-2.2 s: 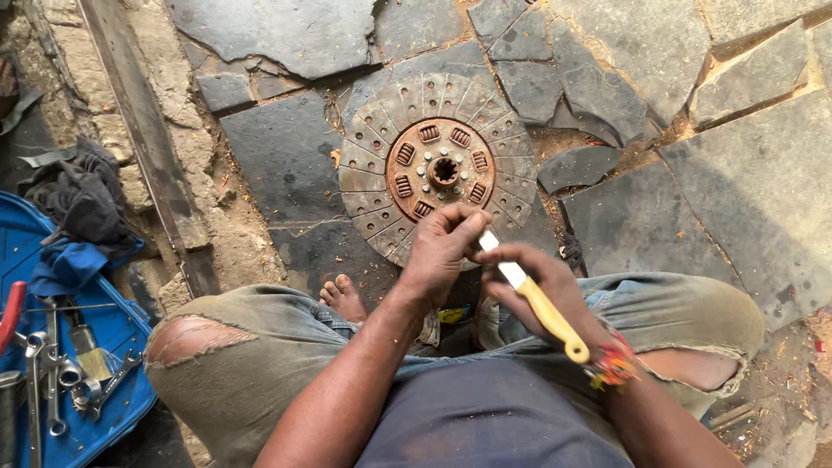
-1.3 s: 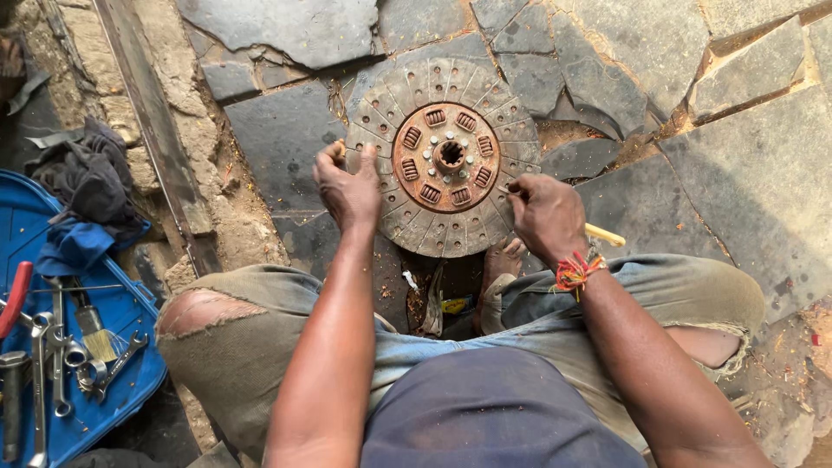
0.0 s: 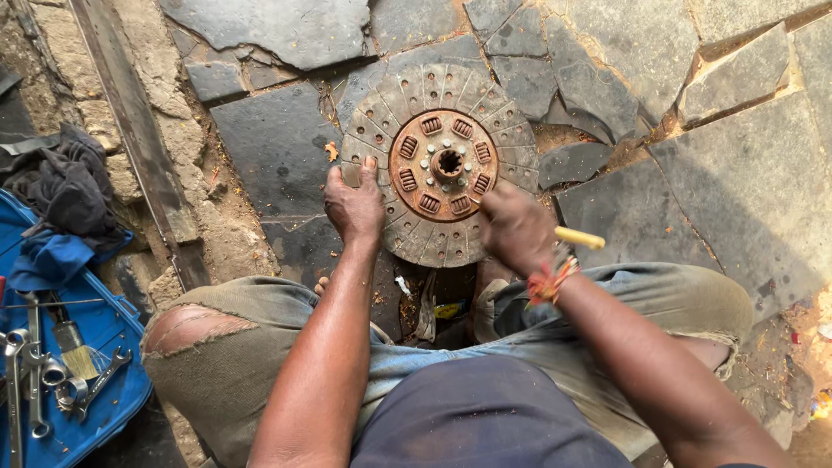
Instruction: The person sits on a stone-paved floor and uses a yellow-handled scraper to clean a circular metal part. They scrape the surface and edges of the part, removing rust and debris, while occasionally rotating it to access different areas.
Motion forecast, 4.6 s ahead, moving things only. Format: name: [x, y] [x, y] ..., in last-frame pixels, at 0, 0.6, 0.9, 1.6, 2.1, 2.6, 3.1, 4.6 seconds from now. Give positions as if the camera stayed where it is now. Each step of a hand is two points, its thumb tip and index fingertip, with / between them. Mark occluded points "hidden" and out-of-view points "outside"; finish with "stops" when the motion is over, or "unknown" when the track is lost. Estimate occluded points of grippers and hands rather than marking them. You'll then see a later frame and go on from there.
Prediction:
yellow-handled scraper knife: [543, 227] [542, 229] [557, 218] [542, 210] [547, 205] [542, 235] [540, 242] [531, 236]
left hand: [371, 159]/[348, 171] [371, 161]/[361, 179] [369, 166]/[362, 181] [373, 165]/[363, 181] [373, 168]/[364, 183] [372, 162]/[364, 179] [368, 165]/[366, 178] [376, 176]/[372, 191]
right hand: [484, 209]/[492, 215] [481, 205]/[492, 211] [498, 196]/[504, 207] [488, 192]/[493, 204] [484, 188]/[493, 193] [483, 212]/[495, 218] [481, 222]/[487, 226] [471, 214]/[478, 217]

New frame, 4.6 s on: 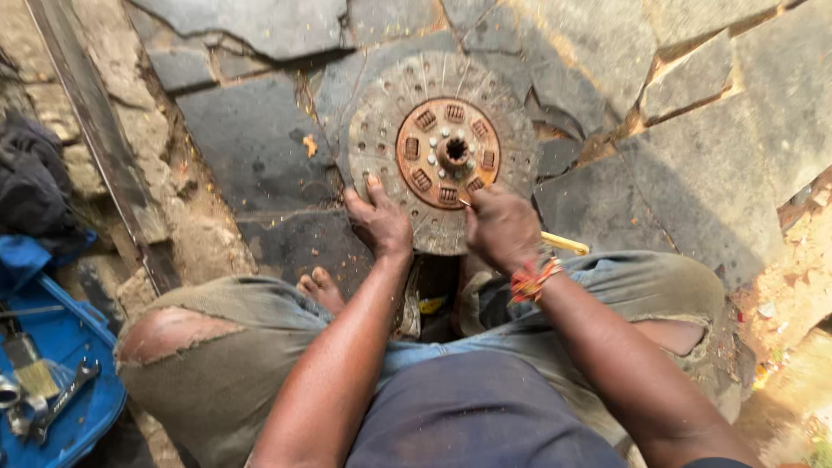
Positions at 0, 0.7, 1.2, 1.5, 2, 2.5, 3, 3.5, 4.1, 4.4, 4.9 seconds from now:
yellow-handled scraper knife: [528, 230] [535, 233] [536, 229] [533, 226] [535, 234] [535, 237] [471, 239] [408, 212] [399, 232] [417, 217] [398, 198]
left hand: [373, 174]/[367, 189] [372, 177]/[368, 192] [376, 179]/[365, 187] [376, 174]/[368, 186] [373, 175]/[366, 187] [370, 177]/[361, 187] [448, 200]/[412, 184] [402, 215]/[405, 219] [404, 226]/[400, 225] [418, 220]/[409, 227] [391, 208]/[398, 195]
right hand: [469, 210]/[476, 213] [480, 206]/[485, 213] [478, 202]/[485, 204] [477, 202]/[487, 210] [478, 199]/[482, 198] [478, 205]/[483, 209] [477, 185]/[483, 187] [511, 135]/[539, 113] [480, 148]/[530, 105] [478, 153]/[527, 107] [476, 154]/[526, 106]

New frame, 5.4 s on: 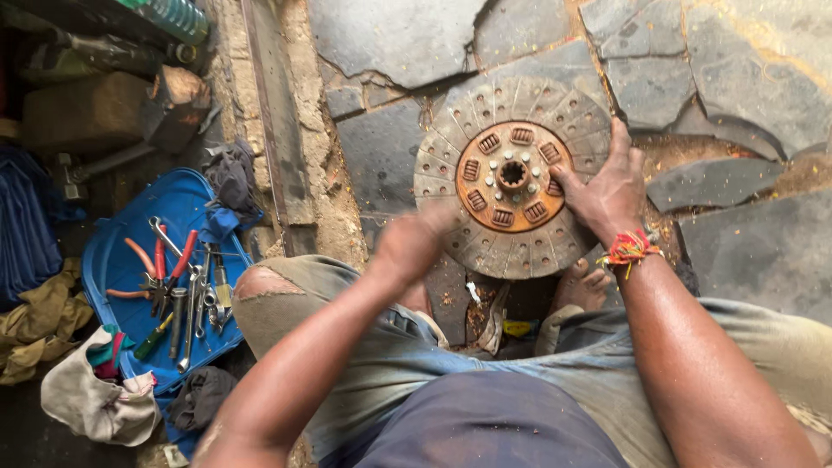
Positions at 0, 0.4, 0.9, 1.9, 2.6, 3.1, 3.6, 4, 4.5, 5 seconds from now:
yellow-handled scraper knife: [441, 207] [435, 205] [443, 217] [395, 170] [396, 173] [401, 171] [404, 180] [396, 194] [402, 211] [400, 222]
left hand: [434, 230]/[453, 222] [433, 216]/[437, 217] [436, 217]/[441, 218] [443, 165]/[443, 166] [437, 167]/[440, 166] [444, 154]/[443, 160] [446, 161]/[452, 158] [437, 176]/[442, 176] [442, 190]/[439, 198] [442, 195]/[442, 203]

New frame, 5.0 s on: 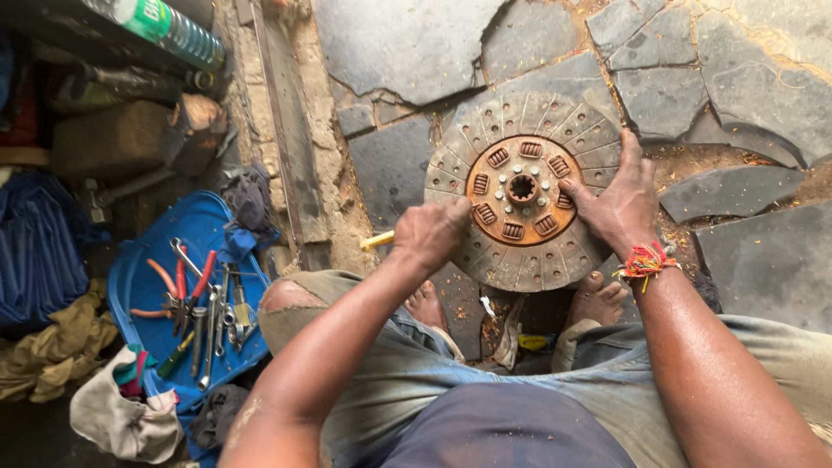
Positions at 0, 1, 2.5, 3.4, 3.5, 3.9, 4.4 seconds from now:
round rusty clutch disc: [524, 190] [525, 192] [514, 191] [510, 194] [508, 187] [475, 183] [493, 208]
yellow-handled scraper knife: [410, 230] [414, 239] [482, 247] [502, 159] [465, 182] [501, 172] [545, 142]
left hand: [450, 203]/[450, 210] [452, 207]/[451, 217] [477, 193]/[481, 196] [439, 174]/[443, 176] [439, 170]/[442, 172] [459, 181]/[466, 177] [472, 178]/[460, 165]
right hand: [564, 185]/[634, 127] [565, 188]/[636, 131] [539, 192]/[575, 147] [510, 169]/[488, 154] [479, 194]/[459, 177] [491, 169]/[486, 161] [517, 161]/[521, 167]

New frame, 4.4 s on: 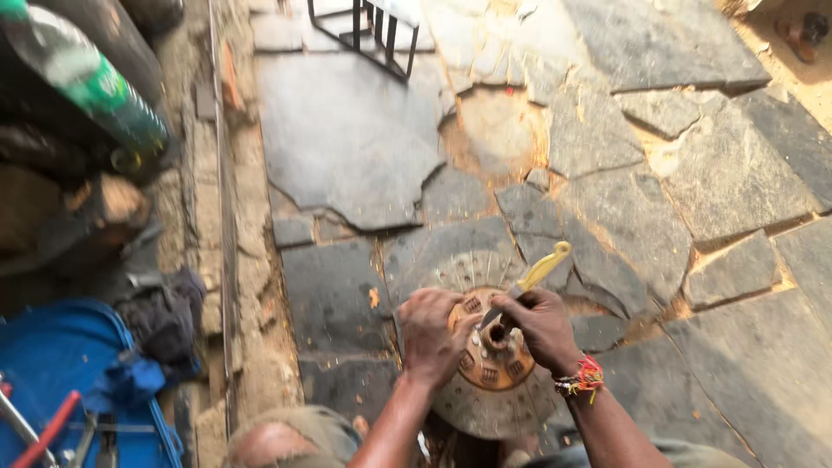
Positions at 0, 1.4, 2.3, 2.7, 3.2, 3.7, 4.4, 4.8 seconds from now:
round rusty clutch disc: [491, 341] [491, 324] [492, 321] [494, 329] [494, 329] [496, 337] [495, 327] [494, 326]
yellow-handled scraper knife: [523, 285] [524, 300] [494, 313] [503, 313] [496, 317] [514, 322] [492, 331] [498, 324]
left hand: [473, 311]/[460, 298] [434, 299]/[414, 287] [433, 300]/[411, 287] [434, 302]/[415, 290] stops
right hand: [501, 297]/[497, 300] [486, 277]/[486, 274] [467, 296]/[465, 291] [476, 290]/[474, 289] [479, 292]/[476, 291] [481, 293]/[477, 297] [482, 285]/[482, 286] [471, 302]/[472, 295]

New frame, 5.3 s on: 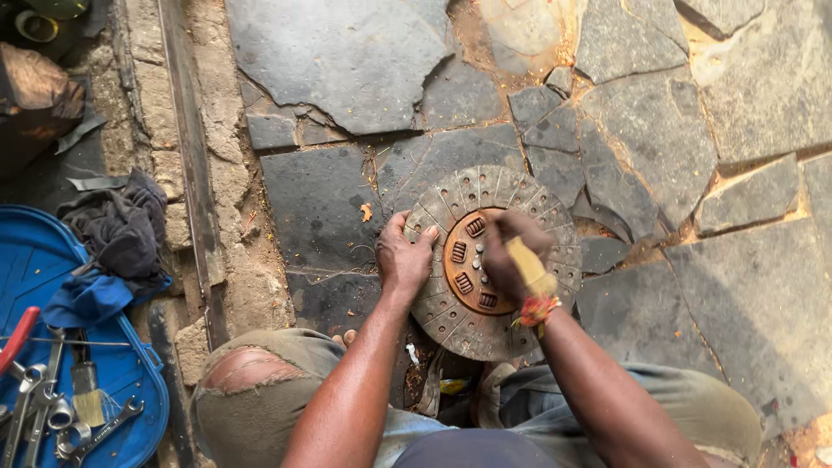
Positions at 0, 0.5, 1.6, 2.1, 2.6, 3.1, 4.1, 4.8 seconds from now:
yellow-handled scraper knife: [521, 254] [507, 259] [548, 236] [535, 255] [503, 248] [495, 277] [502, 251] [508, 236]
left hand: [433, 228]/[410, 211] [434, 229]/[415, 214] [427, 227]/[409, 216] [430, 225]/[414, 215] [430, 223]/[412, 213] [432, 224]/[410, 213] [432, 217]/[416, 223] [437, 225]/[428, 241]
right hand: [488, 218]/[484, 217] [482, 224]/[481, 223] [510, 212]/[508, 209] [501, 237]/[500, 233] [468, 239]/[463, 230] [462, 235]/[462, 230] [463, 243]/[461, 238] [469, 228]/[479, 235]

